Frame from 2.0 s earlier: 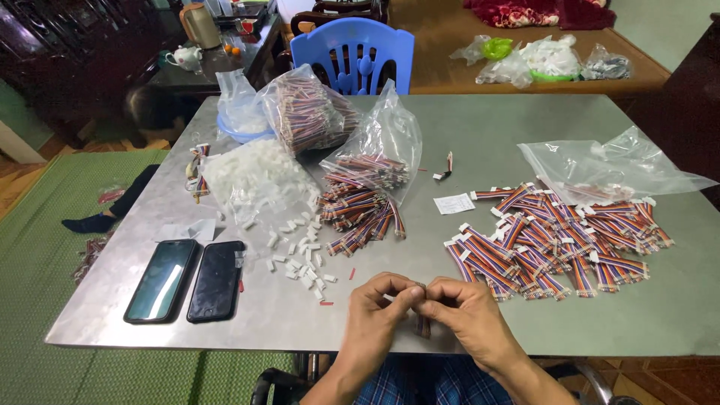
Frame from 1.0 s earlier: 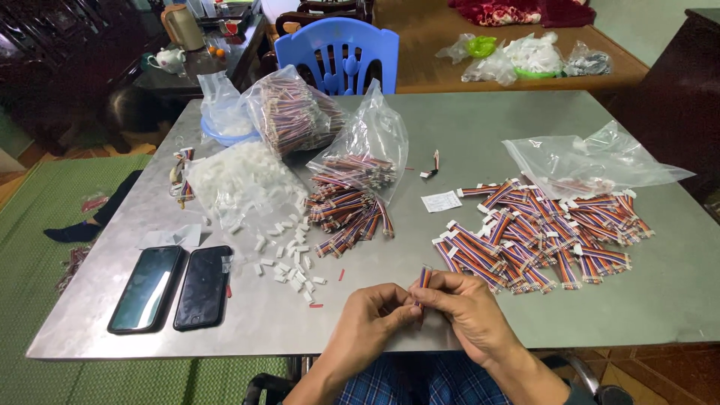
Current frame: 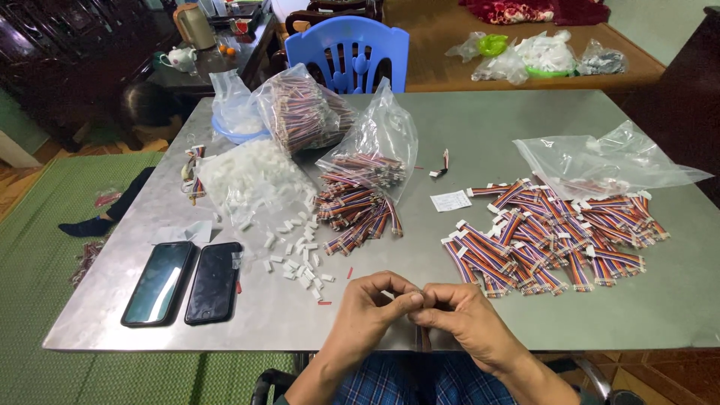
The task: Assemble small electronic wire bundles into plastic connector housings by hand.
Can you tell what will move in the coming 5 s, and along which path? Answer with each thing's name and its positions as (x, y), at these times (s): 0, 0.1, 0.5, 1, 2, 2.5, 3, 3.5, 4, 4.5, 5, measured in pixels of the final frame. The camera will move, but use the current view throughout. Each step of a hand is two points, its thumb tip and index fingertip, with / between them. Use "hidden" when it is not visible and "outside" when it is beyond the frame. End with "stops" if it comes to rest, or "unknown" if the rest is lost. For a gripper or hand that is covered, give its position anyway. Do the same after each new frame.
multicolored wire bundle: (423, 328) (427, 334) (421, 293) (420, 298) (420, 280) (421, 283) (422, 284) (429, 292) stops
white plastic connector housing: hidden hidden hidden hidden (406, 274) (410, 278) (412, 280) (419, 285) stops
left hand: (421, 297)/(418, 300) (423, 300)/(414, 306) (413, 282)/(407, 291) (412, 283)/(409, 288) (403, 273)/(408, 267) (407, 275)/(414, 269) (409, 277)/(415, 271) (414, 284)/(420, 276) stops
right hand: (408, 314)/(427, 325) (409, 320)/(427, 329) (410, 297)/(413, 309) (410, 293)/(410, 303) (421, 283)/(417, 288) (422, 286)/(421, 294) (423, 287)/(421, 295) (426, 291)/(435, 305) (426, 291)/(427, 301) (425, 289)/(427, 296) (426, 290)/(427, 292)

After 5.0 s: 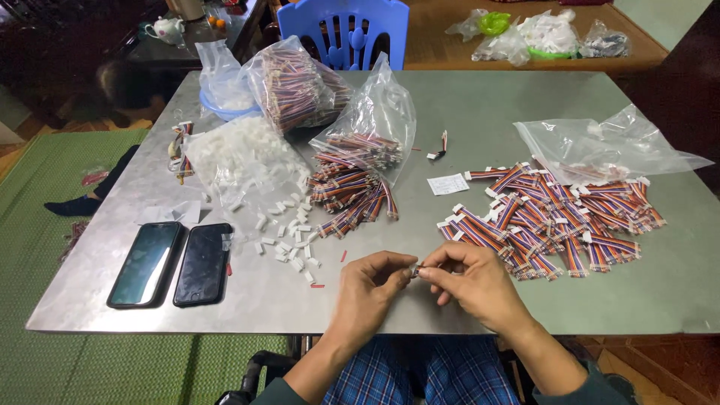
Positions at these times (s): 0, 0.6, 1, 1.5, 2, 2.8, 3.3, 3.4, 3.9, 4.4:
multicolored wire bundle: (423, 270) (424, 273) (419, 272) (417, 275) (425, 284) (422, 275) (433, 264) (434, 265) (433, 265) (476, 245)
white plastic connector housing: (414, 270) (415, 272) (410, 271) (409, 270) (410, 268) (411, 278) (418, 256) (419, 256) (418, 256) (453, 239)
left hand: (411, 271)/(416, 262) (410, 273)/(416, 264) (408, 270)/(415, 261) (406, 260)/(410, 274) (407, 258)/(406, 279) (409, 260)/(407, 279) (350, 210)/(346, 206) (341, 206)/(347, 206) (343, 204)/(347, 207) (391, 264)/(387, 257)
right hand: (421, 273)/(422, 275) (419, 278)/(423, 283) (416, 276)/(419, 281) (414, 272)/(414, 276) (414, 268)/(415, 277) (412, 274)/(415, 284) (420, 264)/(422, 271) (420, 264)/(423, 272) (420, 266)/(421, 270) (456, 239)/(463, 219)

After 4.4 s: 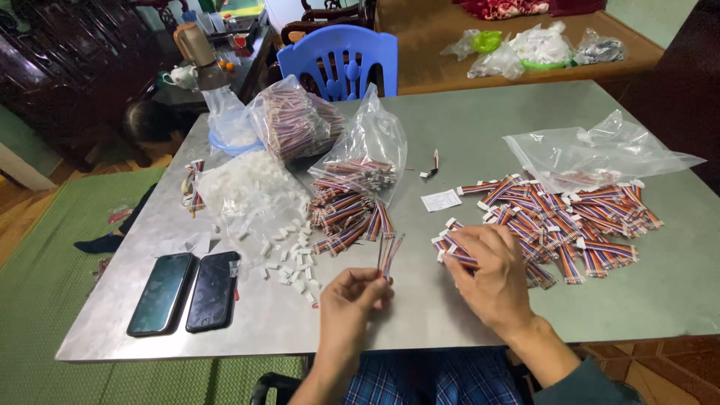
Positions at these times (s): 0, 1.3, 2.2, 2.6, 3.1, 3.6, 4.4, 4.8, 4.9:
multicolored wire bundle: (387, 260) (416, 276) (405, 322) (411, 320) (417, 321) (422, 301) (428, 279) (417, 275) (415, 277)
left hand: (385, 282)/(381, 276) (409, 299)/(410, 303) (404, 293)/(401, 298) (409, 294)/(401, 298) (408, 294)/(397, 302) (359, 294)/(349, 294) (388, 282)/(386, 266) (395, 275)/(393, 268) (390, 272)/(396, 268)
right hand: (445, 254)/(450, 235) (410, 290)/(407, 286) (394, 304)/(406, 317) (404, 303)/(415, 316) (406, 313)/(414, 320) (409, 292)/(407, 299) (416, 278)/(415, 284) stops

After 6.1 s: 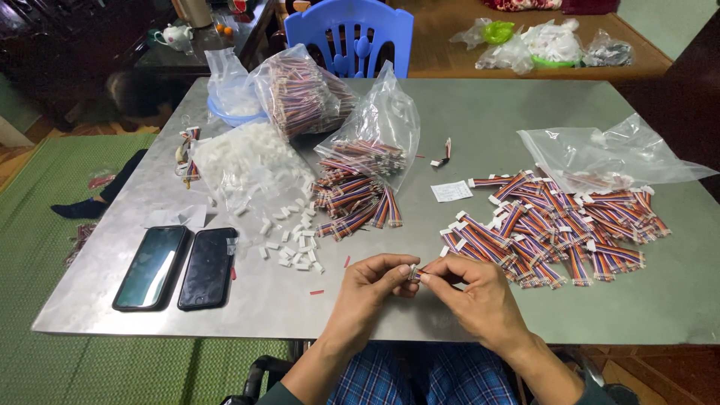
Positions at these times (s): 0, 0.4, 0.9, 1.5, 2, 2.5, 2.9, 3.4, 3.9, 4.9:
left hand: (409, 268)/(418, 261) (412, 273)/(420, 265) (412, 280)/(420, 269) (411, 283)/(420, 272) (408, 281)/(418, 272) (414, 280)/(419, 273) (411, 279)/(419, 272) (412, 280)/(420, 275) (413, 280)/(421, 274) (409, 266)/(410, 282)

